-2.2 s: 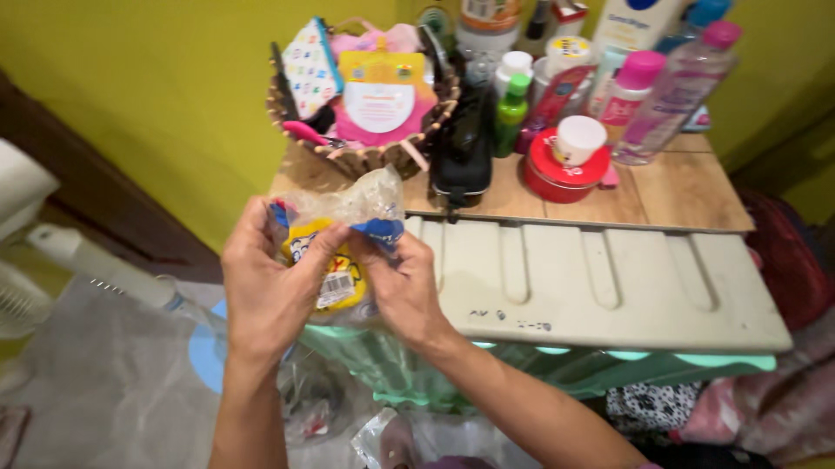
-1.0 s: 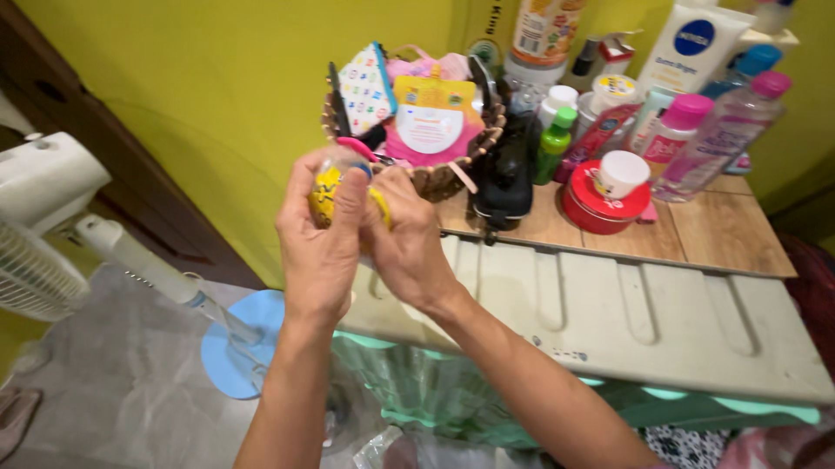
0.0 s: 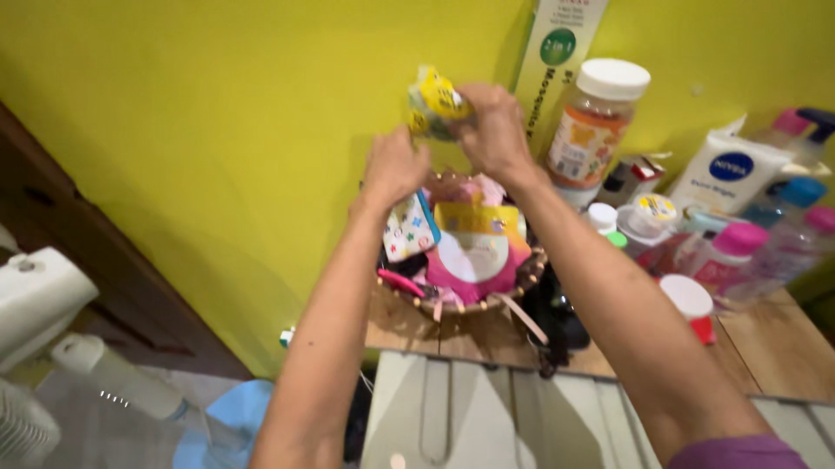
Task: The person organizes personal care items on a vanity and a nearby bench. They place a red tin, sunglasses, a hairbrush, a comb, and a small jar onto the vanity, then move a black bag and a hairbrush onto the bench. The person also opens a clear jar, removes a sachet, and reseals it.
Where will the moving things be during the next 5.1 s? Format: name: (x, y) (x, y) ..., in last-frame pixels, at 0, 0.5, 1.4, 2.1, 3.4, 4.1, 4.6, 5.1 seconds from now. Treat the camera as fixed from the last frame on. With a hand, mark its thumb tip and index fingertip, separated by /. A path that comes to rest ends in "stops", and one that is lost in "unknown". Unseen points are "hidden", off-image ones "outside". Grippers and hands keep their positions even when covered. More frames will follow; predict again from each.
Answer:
yellow-labelled plastic bag of cotton balls: (436, 107) (438, 133) (437, 158) hidden hidden hidden hidden hidden
left hand: (426, 143)/(408, 138) (465, 197)/(447, 196) (460, 200)/(451, 198) (456, 200)/(452, 193) outside outside outside outside
right hand: (452, 120)/(448, 93) (454, 155)/(454, 122) (461, 187)/(452, 166) (461, 187)/(451, 180) outside outside outside outside

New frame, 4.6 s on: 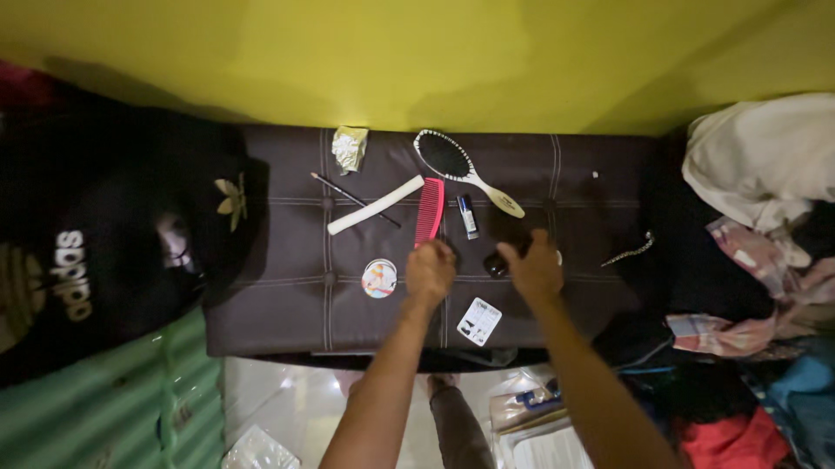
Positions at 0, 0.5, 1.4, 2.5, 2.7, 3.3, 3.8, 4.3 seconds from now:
brown glass bottle with black cap: (500, 263) (476, 232) (434, 224) hidden hidden hidden hidden hidden
small dark navy cosmetic tube: (467, 216) (467, 216) (489, 202) outside hidden hidden outside outside
left hand: (447, 252)/(446, 253) (482, 255)/(471, 218) (448, 238)/(420, 214) unknown
right hand: (503, 248)/(535, 234) (471, 247)/(486, 206) (486, 218)/(483, 207) unknown

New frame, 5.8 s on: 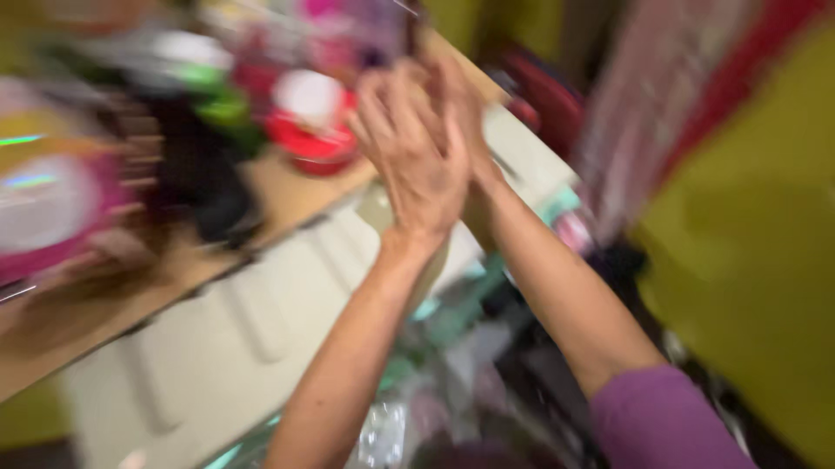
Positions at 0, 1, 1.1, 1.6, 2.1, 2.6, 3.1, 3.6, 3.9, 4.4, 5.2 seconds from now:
pill blister pack: hidden outside outside outside (748, 463) (759, 383) (452, 293) (137, 167) (68, 119) outside (10, 17)
left hand: (452, 114)/(410, 63) (732, 411)/(733, 407) (718, 422)/(718, 416) (682, 440)/(688, 436) (724, 437)/(711, 427) (689, 343)/(694, 331) (415, 241)/(413, 238) (213, 193)/(94, 95) (115, 145)/(6, 89) outside (15, 28)/outside
right hand: (429, 80)/(423, 72) outside outside outside outside (733, 377)/(755, 384) (467, 255)/(450, 238) (150, 153)/(132, 131) outside outside outside

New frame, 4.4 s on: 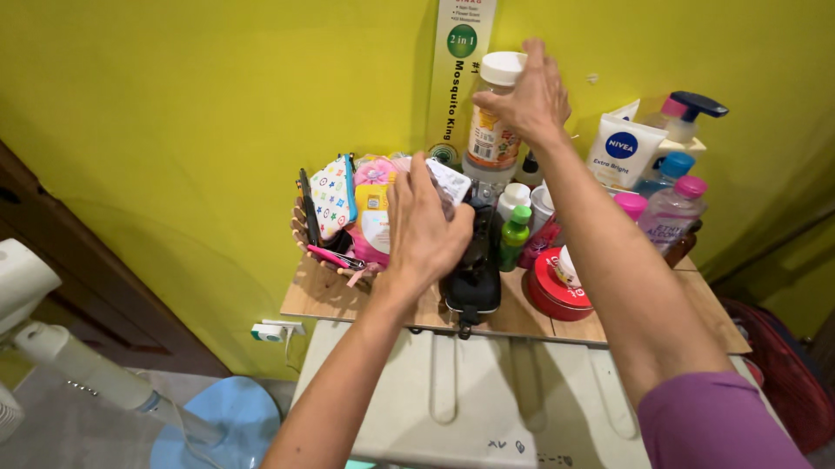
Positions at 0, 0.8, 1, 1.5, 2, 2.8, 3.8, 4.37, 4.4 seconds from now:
pill blister pack: (446, 184) (490, 165) (530, 176) (473, 162) (413, 159) (426, 178) (441, 208) hidden hidden
orange-labelled jar with white lid: (497, 113) (633, 206) (691, 266) (696, 295) stops
clear plastic jar of medicine packs: (487, 182) (487, 182) (487, 182) (487, 182) (479, 174) (486, 141) (543, 225) (540, 261) (542, 264)
translucent round jar lid: (489, 169) (489, 169) (489, 169) (489, 169) (480, 158) (499, 102) (597, 179) (560, 224) (562, 228)
left hand: (460, 207)/(416, 153) (501, 179)/(491, 142) (543, 189)/(531, 160) (488, 173)/(474, 151) (424, 167)/(410, 146) (446, 190)/(427, 155) (565, 272)/(474, 192) (562, 305)/(499, 223) (564, 312)/(502, 224)
right hand: (477, 101)/(526, 43) (625, 193)/(664, 136) (676, 257)/(729, 189) (659, 261)/(722, 204) (464, 186)/(487, 138) (480, 138)/(510, 73) (566, 181)/(579, 155) (530, 237)/(531, 185) (533, 242)/(529, 190)

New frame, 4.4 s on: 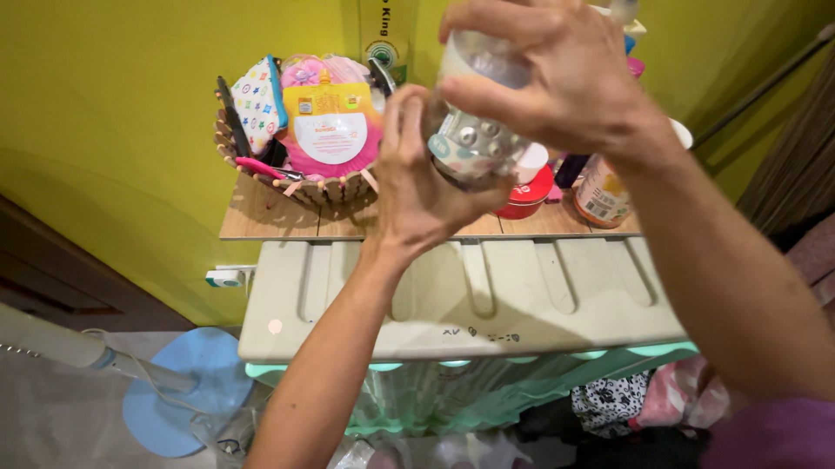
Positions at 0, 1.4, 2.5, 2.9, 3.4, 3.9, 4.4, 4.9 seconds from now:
pill blister pack: hidden hidden (554, 163) (542, 199) (518, 198) (501, 199) (509, 196) (501, 198)
clear plastic jar of medicine packs: (475, 124) (494, 216) (520, 216) (521, 220) (514, 215) (511, 209) (528, 210) (517, 204)
translucent round jar lid: (485, 59) (545, 264) (551, 273) (551, 273) (551, 273) (551, 273) (551, 273) (541, 263)
left hand: (502, 183)/(437, 94) (491, 279)/(469, 194) (500, 280)/(502, 186) (501, 281)/(495, 180) (506, 272)/(480, 184) (507, 254)/(469, 187) (518, 249)/(478, 176) (506, 250)/(468, 183)
right hand: (462, 95)/(459, 40) (544, 292)/(524, 222) (572, 157)/(575, 159) (566, 184)/(570, 191) (546, 182)/(537, 184) (536, 185)/(523, 170) (527, 144)/(500, 135) (539, 301)/(541, 233)

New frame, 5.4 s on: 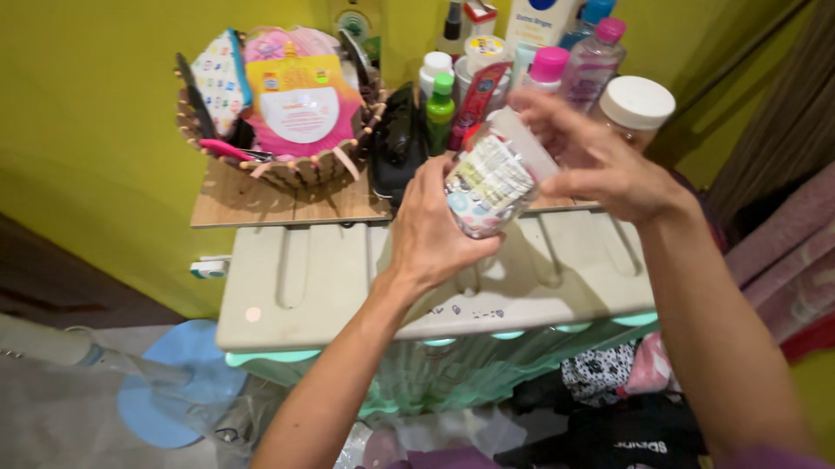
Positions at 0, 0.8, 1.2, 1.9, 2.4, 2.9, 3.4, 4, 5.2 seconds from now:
orange-labelled jar with white lid: (624, 125) (624, 125) (624, 125) (624, 125) (624, 125) (624, 125) (624, 125) (582, 60) outside
clear plastic jar of medicine packs: (493, 180) (473, 175) (479, 172) (447, 59) outside (391, 26) (392, 52) stops
translucent round jar lid: (524, 143) (477, 128) (489, 126) outside outside outside (388, 29) stops
left hand: (494, 235)/(451, 159) (487, 239)/(440, 159) (489, 232)/(437, 143) (474, 112)/(389, 11) (379, 39)/outside (347, 56)/outside (373, 73)/(361, 32) (506, 88)/(503, 39) (337, 62)/(319, 14)
right hand: (544, 186)/(515, 89) (461, 150)/(455, 123) (483, 152)/(459, 108) outside outside (384, 30)/outside (376, 61)/(385, 10) (584, 132)/(589, 67) outside

